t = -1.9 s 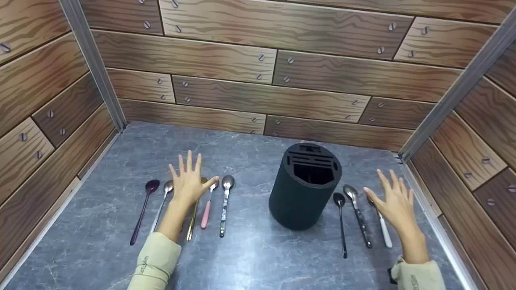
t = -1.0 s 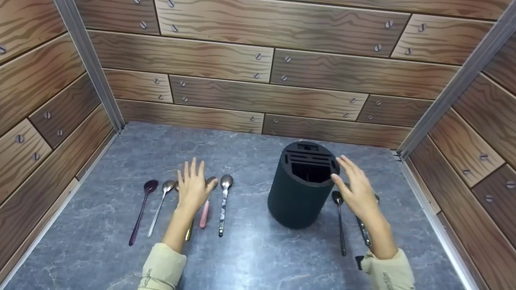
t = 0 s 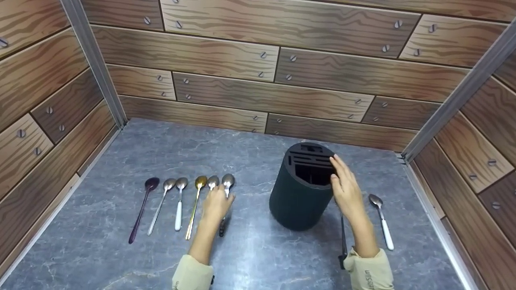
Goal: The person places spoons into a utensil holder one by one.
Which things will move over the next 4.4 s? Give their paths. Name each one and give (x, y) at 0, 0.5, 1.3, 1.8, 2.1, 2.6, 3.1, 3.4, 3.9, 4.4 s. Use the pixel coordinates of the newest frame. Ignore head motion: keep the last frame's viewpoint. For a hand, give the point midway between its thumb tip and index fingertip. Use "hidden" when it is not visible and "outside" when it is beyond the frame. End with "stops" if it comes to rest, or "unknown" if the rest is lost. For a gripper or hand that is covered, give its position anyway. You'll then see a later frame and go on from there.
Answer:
spoon with dark patterned handle: (227, 194) (227, 194) (227, 194) (227, 194) (228, 194) (231, 191) (242, 184) (247, 180) (253, 170) (262, 162)
left hand: (238, 195) (237, 206) (233, 204) (233, 203) (233, 204) (238, 197) (250, 190) (254, 186) (262, 179) (272, 171)

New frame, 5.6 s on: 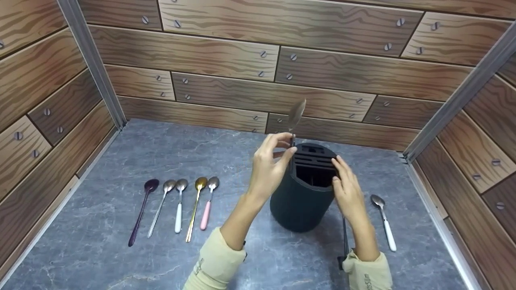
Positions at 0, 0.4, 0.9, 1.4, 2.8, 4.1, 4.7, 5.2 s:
spoon with dark patterned handle: (293, 142) (299, 150) (300, 161) (300, 167) (323, 188) stops
pink-handled spoon: (209, 203) (209, 203) (209, 203) (209, 203) (209, 203) (210, 198) (211, 196) (219, 194)
left hand: (301, 146) (308, 153) (308, 164) (306, 173) (256, 184) (215, 203) (217, 203) (226, 199)

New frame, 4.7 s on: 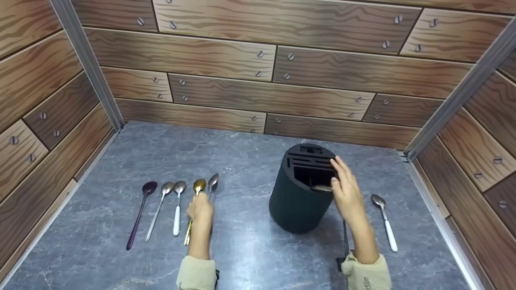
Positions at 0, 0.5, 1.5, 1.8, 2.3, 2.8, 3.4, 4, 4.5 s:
pink-handled spoon: (209, 198) (216, 196) (235, 185) (242, 185) (249, 179) (261, 166) (283, 151) (298, 154) (301, 168)
left hand: (215, 204) (225, 201) (243, 192) (250, 192) (258, 187) (269, 175) (291, 160) (306, 164) (307, 174)

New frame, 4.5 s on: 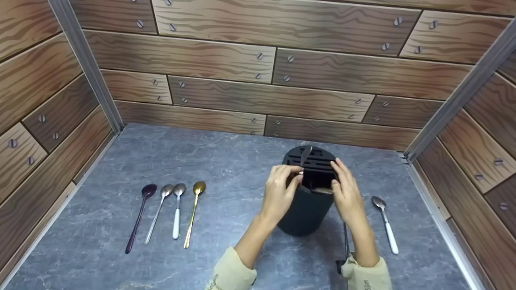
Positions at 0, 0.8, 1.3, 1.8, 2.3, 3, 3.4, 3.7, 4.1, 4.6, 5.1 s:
pink-handled spoon: (302, 171) (324, 179) stops
gold spoon: (193, 213) (193, 213) (193, 213) (193, 213) (193, 213) (193, 213) (193, 213) (193, 213) (198, 206) (200, 209) (205, 209)
left hand: (308, 176) (282, 179) (262, 183) (242, 190) (222, 198) (205, 207) stops

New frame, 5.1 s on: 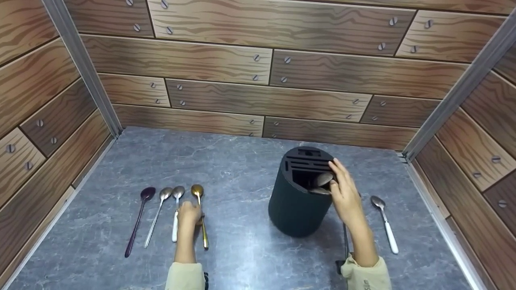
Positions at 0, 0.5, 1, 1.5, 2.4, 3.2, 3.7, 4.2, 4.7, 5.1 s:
gold spoon: (201, 211) (206, 212) (209, 209) (213, 207) (221, 204) (227, 203) (227, 201) (232, 197) (235, 194) (237, 190)

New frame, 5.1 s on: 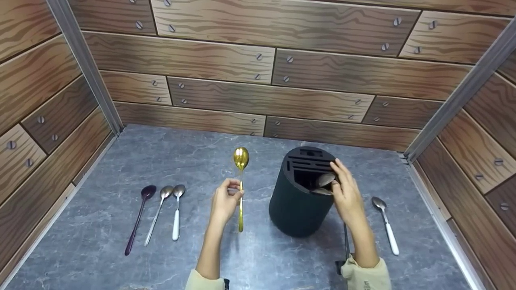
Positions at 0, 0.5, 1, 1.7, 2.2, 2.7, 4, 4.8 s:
gold spoon: (241, 190) (250, 185) (258, 180) (275, 169) (287, 156) (298, 164) (324, 180) (324, 180)
left hand: (251, 191) (260, 187) (267, 183) (284, 171) (297, 160) (305, 167) (285, 182) (257, 187)

